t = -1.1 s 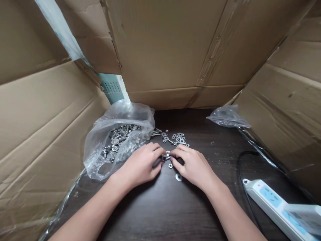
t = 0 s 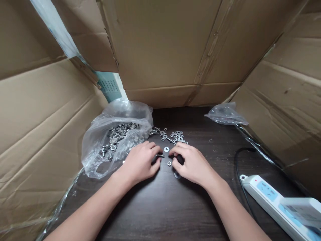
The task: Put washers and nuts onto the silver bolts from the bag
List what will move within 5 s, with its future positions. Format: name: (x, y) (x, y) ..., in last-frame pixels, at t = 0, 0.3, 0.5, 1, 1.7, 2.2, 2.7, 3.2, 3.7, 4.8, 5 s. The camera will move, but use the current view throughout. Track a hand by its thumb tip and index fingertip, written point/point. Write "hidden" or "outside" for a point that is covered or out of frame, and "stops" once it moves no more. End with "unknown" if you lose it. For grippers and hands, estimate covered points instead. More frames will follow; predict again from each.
silver bolt: (160, 156) (161, 156) (162, 155) (163, 153) (163, 148) (166, 149) (161, 143) (165, 148) stops
silver hex nut: (169, 163) (169, 163) (169, 163) (169, 163) (169, 163) (169, 163) (169, 163) (169, 158) (170, 149) stops
left hand: (159, 157)/(161, 153) (159, 156)/(158, 156) (160, 154)/(159, 154) (161, 154)/(159, 153) (162, 150)/(160, 148) (165, 154)/(168, 141) (158, 146)/(161, 141) (162, 152)/(163, 148) stops
right hand: (176, 158)/(169, 157) (179, 154)/(172, 150) (178, 149)/(175, 149) (169, 151)/(167, 149) (168, 152)/(165, 149) (170, 150)/(170, 149) (173, 160)/(166, 157) (173, 159)/(169, 158) (168, 151)/(169, 148) (167, 151)/(167, 143) (168, 151)/(166, 147)

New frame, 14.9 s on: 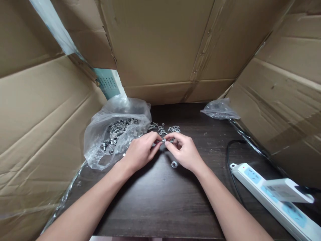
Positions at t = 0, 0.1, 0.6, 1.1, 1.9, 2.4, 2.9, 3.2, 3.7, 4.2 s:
right hand: (166, 142)/(164, 141) (166, 142)/(164, 142) (167, 142)/(165, 141) (166, 142)/(165, 143) (167, 142)/(166, 145) (167, 143)/(165, 144) (167, 138)/(170, 149) (167, 142)/(166, 144) stops

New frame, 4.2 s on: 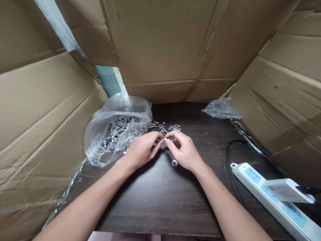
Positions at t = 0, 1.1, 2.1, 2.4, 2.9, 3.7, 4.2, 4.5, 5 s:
right hand: (167, 140)/(165, 141) (168, 137)/(169, 147) (168, 139)/(169, 146) (168, 137)/(171, 149) (167, 138)/(172, 149) (167, 139)/(168, 146) stops

